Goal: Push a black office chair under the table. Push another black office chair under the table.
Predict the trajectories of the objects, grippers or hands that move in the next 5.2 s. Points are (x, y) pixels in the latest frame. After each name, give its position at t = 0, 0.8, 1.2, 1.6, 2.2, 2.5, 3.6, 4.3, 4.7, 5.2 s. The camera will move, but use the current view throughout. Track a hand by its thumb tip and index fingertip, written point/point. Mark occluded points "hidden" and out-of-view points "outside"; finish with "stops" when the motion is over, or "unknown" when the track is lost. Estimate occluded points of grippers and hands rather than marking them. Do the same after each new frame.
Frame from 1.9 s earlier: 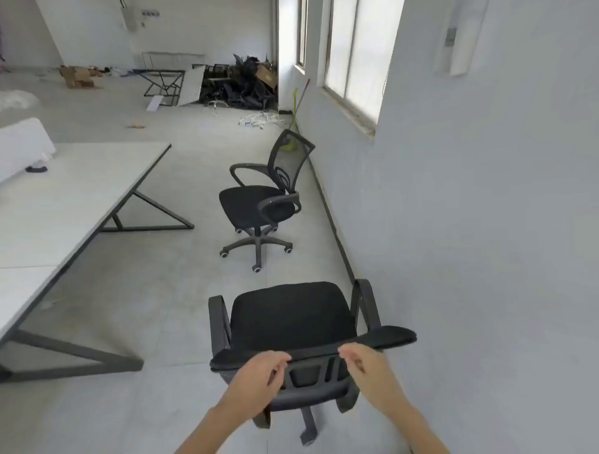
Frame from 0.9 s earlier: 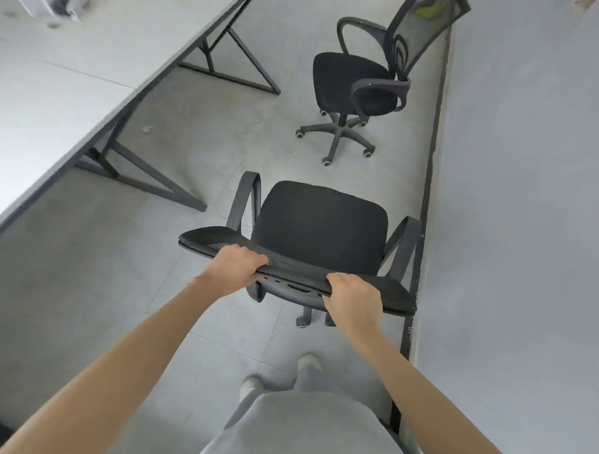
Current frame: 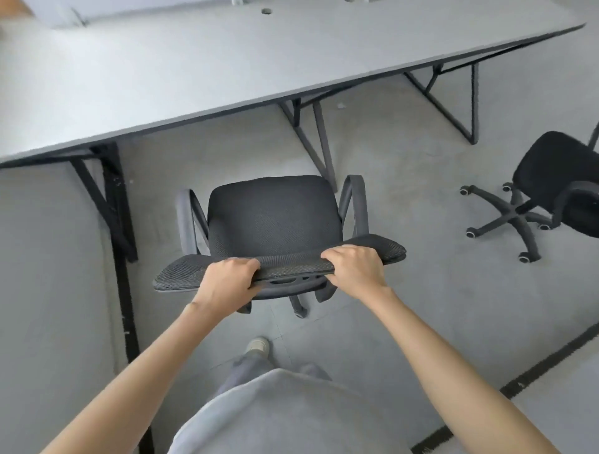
black mesh office chair: (277, 243) (186, 218) (127, 177) (118, 159) (117, 145) (164, 221) stops
left hand: (258, 277)/(253, 272) (189, 239)/(173, 242) (121, 200)/(108, 201) (101, 189)/(90, 188) (111, 172)/(109, 165) (156, 147)/(164, 138) (449, 216)/(465, 221) outside outside outside
right hand: (327, 286)/(328, 268) (252, 199)/(247, 192) (182, 160)/(177, 154) (179, 156)/(172, 150) (167, 142)/(156, 138) (235, 144)/(228, 129) (555, 280)/(561, 263) outside outside outside

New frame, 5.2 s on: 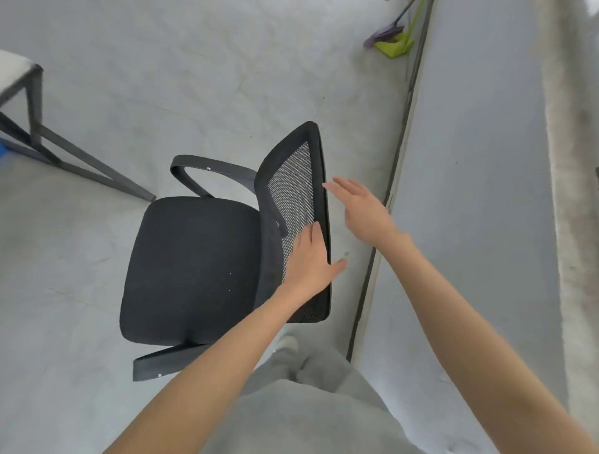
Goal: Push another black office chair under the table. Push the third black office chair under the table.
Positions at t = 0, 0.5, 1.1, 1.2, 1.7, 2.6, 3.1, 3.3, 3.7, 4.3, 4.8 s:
black mesh office chair: (234, 257) (239, 265) (212, 281) (204, 282) (140, 277) (2, 303) outside outside outside outside outside
left hand: (345, 257)/(315, 219) (318, 274)/(307, 231) (243, 368)/(233, 343) (221, 364)/(219, 344) (107, 333)/(104, 319) outside outside outside outside (13, 133)/(23, 125) (84, 65)/(88, 57)
right hand: (356, 204)/(329, 180) (332, 187)/(311, 179) (299, 267)/(284, 264) (285, 265)/(269, 264) (174, 247)/(159, 244) outside outside outside outside (131, 161)/(121, 151) (144, 18)/(136, 13)

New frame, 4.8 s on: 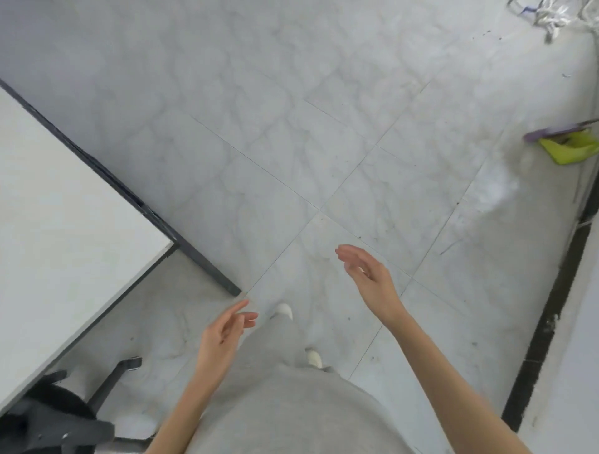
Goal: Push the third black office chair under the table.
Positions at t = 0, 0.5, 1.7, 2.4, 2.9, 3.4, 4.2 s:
left hand: (242, 316)/(250, 303) (250, 87)/(256, 74) outside outside outside outside outside
right hand: (346, 264)/(336, 250) (332, 136)/(324, 126) outside outside outside outside outside

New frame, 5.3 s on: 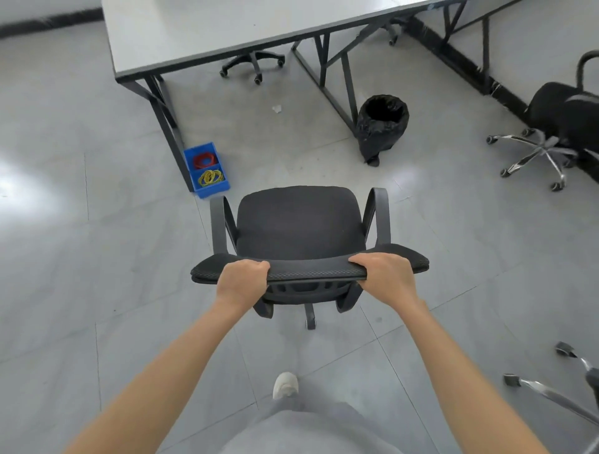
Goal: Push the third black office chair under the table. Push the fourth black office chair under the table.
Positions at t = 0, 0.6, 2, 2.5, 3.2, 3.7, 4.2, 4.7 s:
black mesh office chair: (303, 251) (312, 182) (323, 105) (326, 96) (338, 94) stops
left hand: (252, 284)/(254, 282) (286, 156)/(284, 155) (308, 30)/(306, 30) (316, 10)/(321, 8) (448, 81)/(456, 84) (538, 100)/(549, 102) outside outside
right hand: (361, 271)/(351, 257) (358, 153)/(351, 150) (356, 31)/(351, 30) (359, 29)/(363, 17) (435, 128)/(443, 128) (598, 132)/outside outside outside

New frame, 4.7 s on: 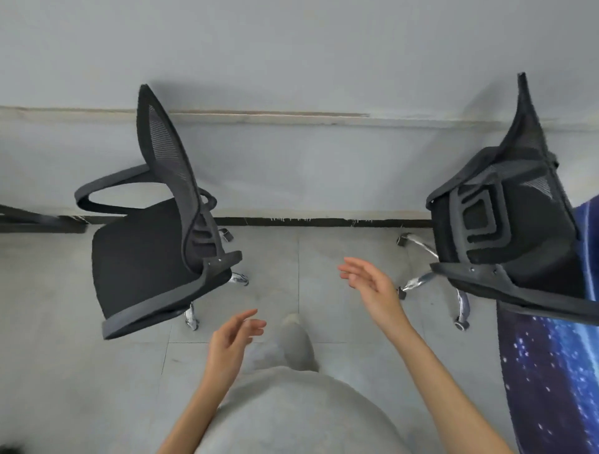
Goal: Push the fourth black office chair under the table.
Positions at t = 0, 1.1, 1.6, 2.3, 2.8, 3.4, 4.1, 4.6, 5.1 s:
black mesh office chair with chrome base: (161, 239) (166, 244) (169, 249) (111, 268) (25, 307) outside outside outside outside
left hand: (248, 321)/(260, 314) (193, 170)/(185, 181) (174, 207)/(169, 211) (81, 241)/(80, 246) outside outside outside outside outside
right hand: (351, 280)/(342, 264) (191, 120)/(167, 115) (180, 149)/(170, 154) (96, 179)/(90, 184) outside outside outside outside outside

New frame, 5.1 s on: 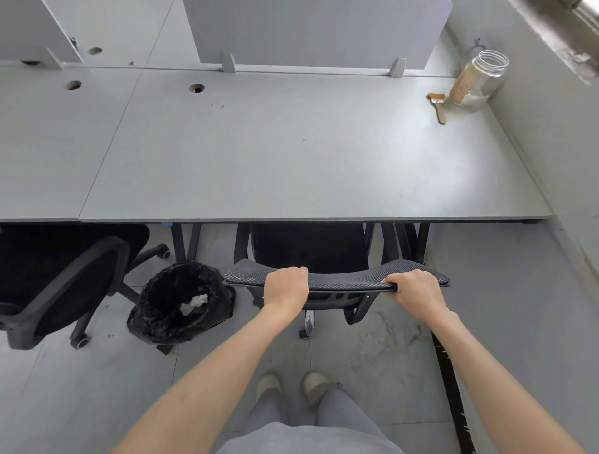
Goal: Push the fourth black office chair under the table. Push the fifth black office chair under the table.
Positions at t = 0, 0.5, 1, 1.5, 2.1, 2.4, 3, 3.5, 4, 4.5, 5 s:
black mesh office chair: (58, 279) (58, 279) (58, 279) (58, 279) (58, 279) (58, 279) (58, 279) (58, 279) (53, 275) (51, 279) (14, 296)
black mesh office chair with chrome base: (318, 271) (335, 265) (332, 264) (333, 265) (312, 254) stops
left hand: (293, 276)/(298, 277) (334, 277)/(326, 270) (333, 277)/(327, 271) (329, 281)/(325, 271) outside outside outside outside outside outside outside
right hand: (384, 285)/(382, 278) (437, 277)/(433, 266) (451, 273)/(444, 263) (450, 274)/(441, 263) (233, 382)/(216, 387) (147, 438)/(124, 453) outside outside outside outside outside

